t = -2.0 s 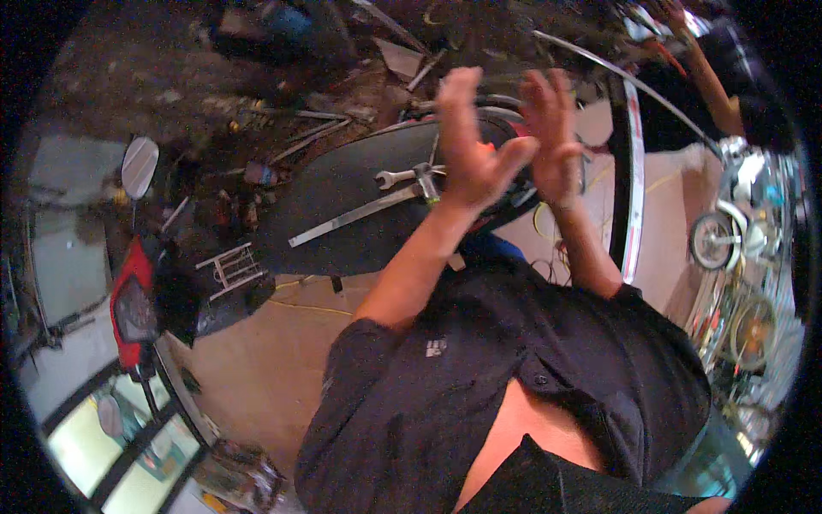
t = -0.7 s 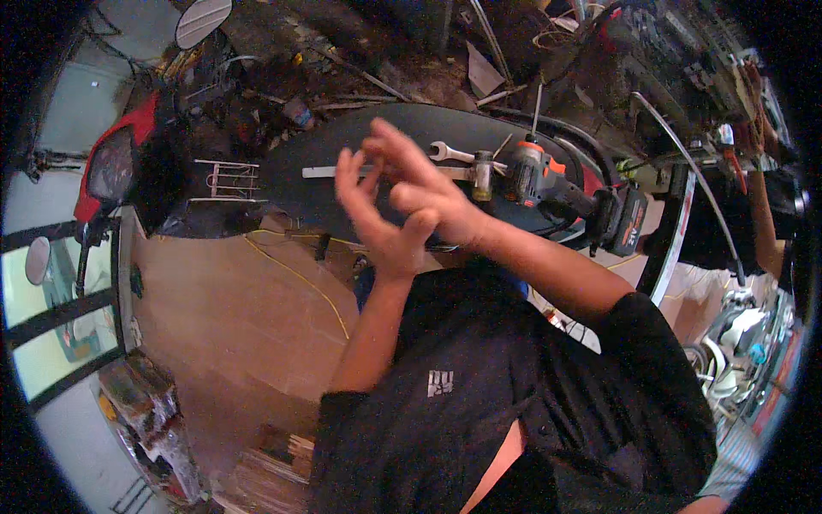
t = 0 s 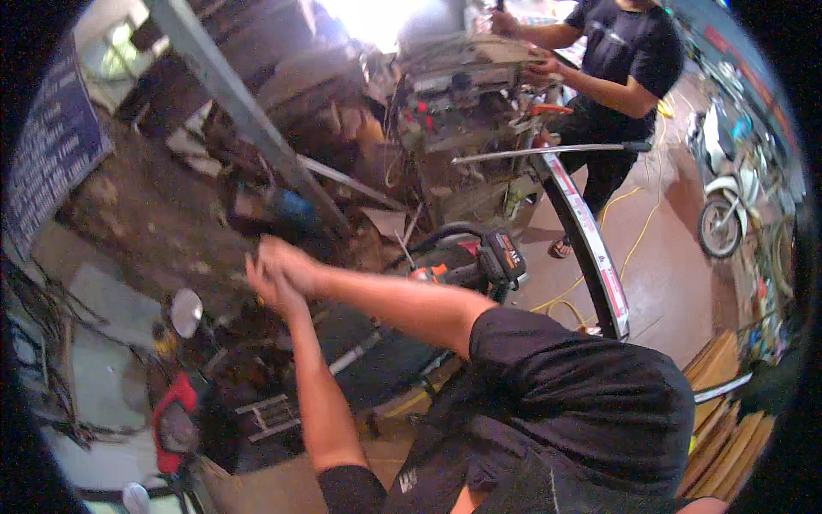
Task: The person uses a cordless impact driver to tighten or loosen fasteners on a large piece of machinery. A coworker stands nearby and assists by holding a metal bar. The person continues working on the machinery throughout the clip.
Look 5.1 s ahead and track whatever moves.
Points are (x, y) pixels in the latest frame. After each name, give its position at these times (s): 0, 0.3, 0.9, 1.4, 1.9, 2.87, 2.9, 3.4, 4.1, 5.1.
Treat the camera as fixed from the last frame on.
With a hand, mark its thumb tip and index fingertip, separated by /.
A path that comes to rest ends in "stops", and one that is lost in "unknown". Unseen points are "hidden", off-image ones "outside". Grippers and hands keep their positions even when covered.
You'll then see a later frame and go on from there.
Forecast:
left hand: (272, 260)/(252, 253) (337, 352)/(329, 347) (355, 368)/(340, 358) (353, 375)/(334, 367) (345, 372)/(329, 366) (333, 341)/(330, 346) (332, 343)/(329, 348) (335, 340)/(332, 345) (342, 333)/(341, 339) (344, 333)/(343, 338)
right hand: (260, 257)/(263, 263) (325, 360)/(329, 362) (418, 299)/(423, 286) (407, 293)/(416, 290) (400, 292)/(413, 287) (400, 299)/(412, 291) (399, 301)/(412, 292) (403, 299)/(417, 292) (415, 288)/(419, 283) (415, 285)/(426, 280)

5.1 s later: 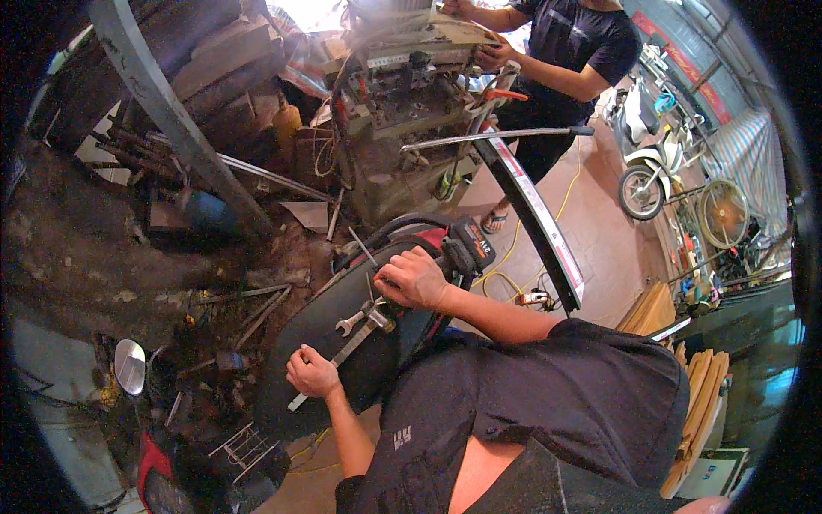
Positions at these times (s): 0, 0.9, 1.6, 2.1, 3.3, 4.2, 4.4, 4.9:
gray and orange cordless impact driver: (446, 261) (446, 261) (446, 261) (446, 261) (446, 261) (416, 279) (416, 278) (428, 255)
right hand: (378, 285)/(389, 279) (377, 290)/(390, 281) (378, 287)/(388, 278) (377, 286)/(388, 277) (377, 286)/(388, 277) (413, 291)/(396, 267) (418, 284)/(395, 263) (426, 285)/(408, 243)

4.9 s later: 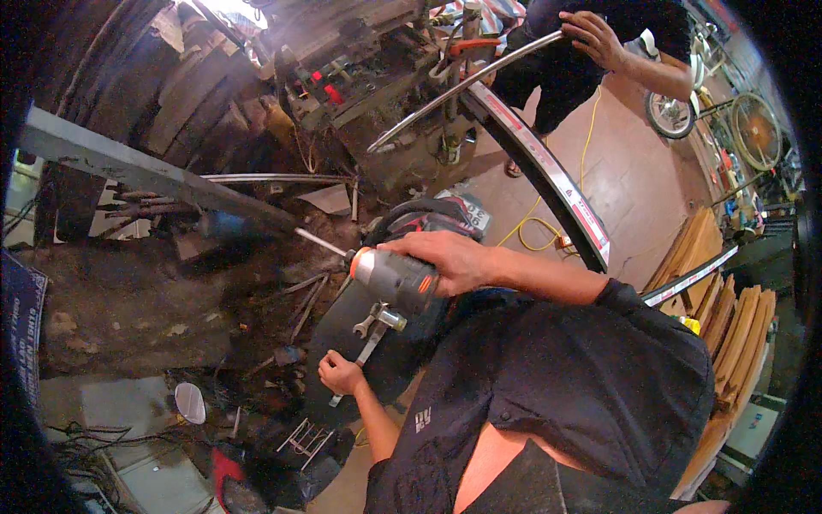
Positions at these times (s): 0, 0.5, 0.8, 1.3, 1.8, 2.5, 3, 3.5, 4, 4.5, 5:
gray and orange cordless impact driver: (401, 274) (441, 172) (448, 130) (454, 128) (446, 126) (444, 124) (442, 123) (442, 125) (440, 128) (438, 131) (432, 123)
left hand: (330, 350)/(330, 356) (310, 337)/(310, 344) (265, 210)/(265, 213) (363, 80)/(351, 84) (375, 105)/(360, 108) (434, 93)/(392, 56) (421, 102)/(392, 76) (412, 114)/(390, 94) (412, 116)/(390, 97) (413, 120)/(392, 101) (372, 76)/(350, 62)
right hand: (418, 290)/(389, 254) (411, 211)/(411, 191) (417, 139)/(415, 136) (416, 147)/(418, 137) (415, 146)/(414, 140) (413, 138)/(410, 132) (413, 134)/(410, 132) (412, 140)/(411, 139) (411, 141)/(412, 138) (409, 144)/(411, 146) (409, 135)/(407, 136)

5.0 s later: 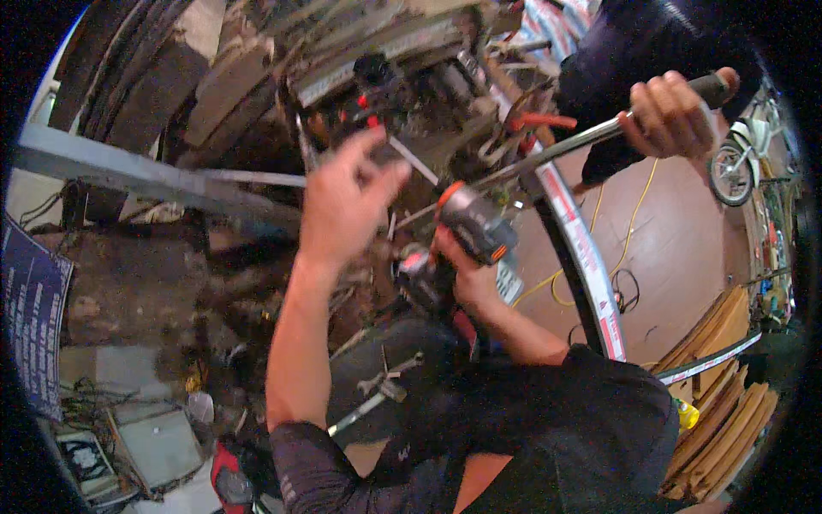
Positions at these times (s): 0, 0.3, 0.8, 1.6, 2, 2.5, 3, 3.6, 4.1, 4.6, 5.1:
gray and orange cordless impact driver: (466, 234) (456, 215) (450, 211) (422, 216) (425, 216) (416, 215) (390, 184) (388, 173) (395, 163) stops
left hand: (400, 169)/(378, 138) (375, 72)/(340, 62) (406, 62)/(361, 62) (389, 60)/(350, 46) (382, 64)/(347, 45) (365, 55)/(346, 36) (352, 39)/(337, 29) (361, 41)/(343, 23) (358, 38)/(338, 21) (363, 38)/(344, 19) (367, 36)/(349, 19)
right hand: (440, 234)/(439, 229) (426, 216)/(429, 207) (416, 208)/(419, 199) (370, 224)/(383, 207) (377, 223)/(389, 202) (372, 219)/(385, 208) (348, 189)/(364, 168) (342, 177)/(360, 157) (352, 167)/(365, 154) (349, 172)/(366, 163) (355, 172)/(369, 160)

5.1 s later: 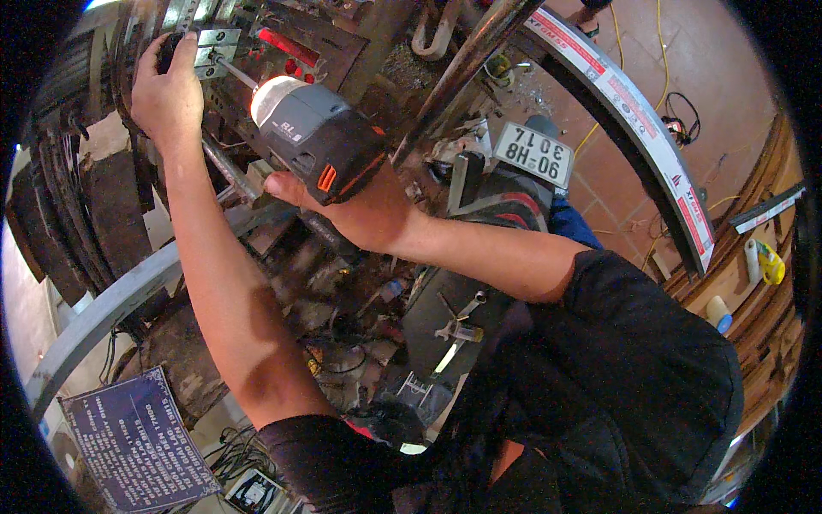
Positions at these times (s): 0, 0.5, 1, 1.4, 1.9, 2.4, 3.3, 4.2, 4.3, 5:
gray and orange cordless impact driver: (316, 141) (308, 151) (315, 147) (316, 148) (315, 150) (314, 141) (327, 131) (475, 317) (477, 316) (482, 285)
left hand: (190, 34)/(165, 37) (188, 40)/(164, 43) (190, 35)/(167, 39) (189, 39)/(171, 39) (190, 38)/(170, 40) (191, 39)/(172, 39) (201, 36)/(177, 36) (420, 317)/(407, 312) (430, 319)/(415, 315) (413, 298)/(405, 293)
right hand: (263, 201)/(279, 161) (260, 203)/(274, 161) (263, 197)/(281, 156) (265, 193)/(279, 154) (269, 198)/(279, 157) (271, 191)/(281, 149) (282, 176)/(294, 139) (479, 316)/(444, 304) (480, 316)/(446, 305) (495, 291)/(456, 272)

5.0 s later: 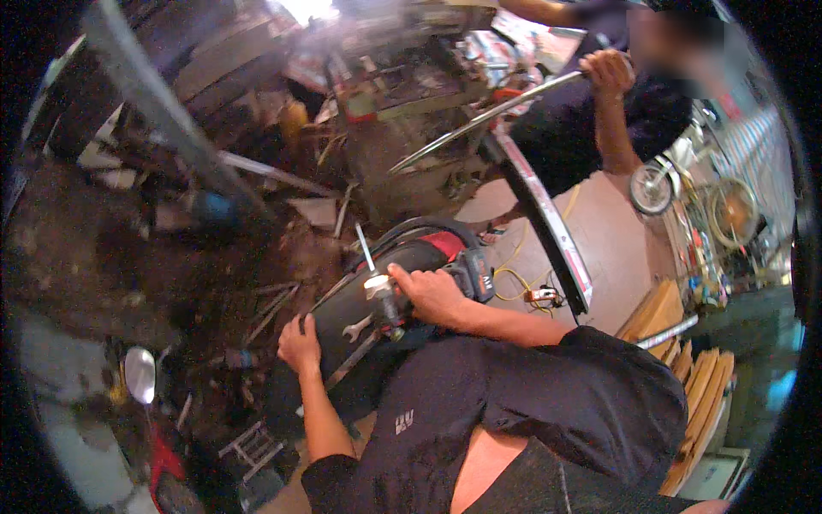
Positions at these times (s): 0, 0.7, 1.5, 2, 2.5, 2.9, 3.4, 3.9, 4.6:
right hand: (415, 306)/(394, 269) (407, 299)/(385, 262) (397, 301)/(384, 261) (406, 297)/(385, 261) (404, 298)/(385, 261) (399, 299)/(384, 259) (395, 300)/(384, 259) (404, 296)/(386, 262) (404, 295)/(385, 260)

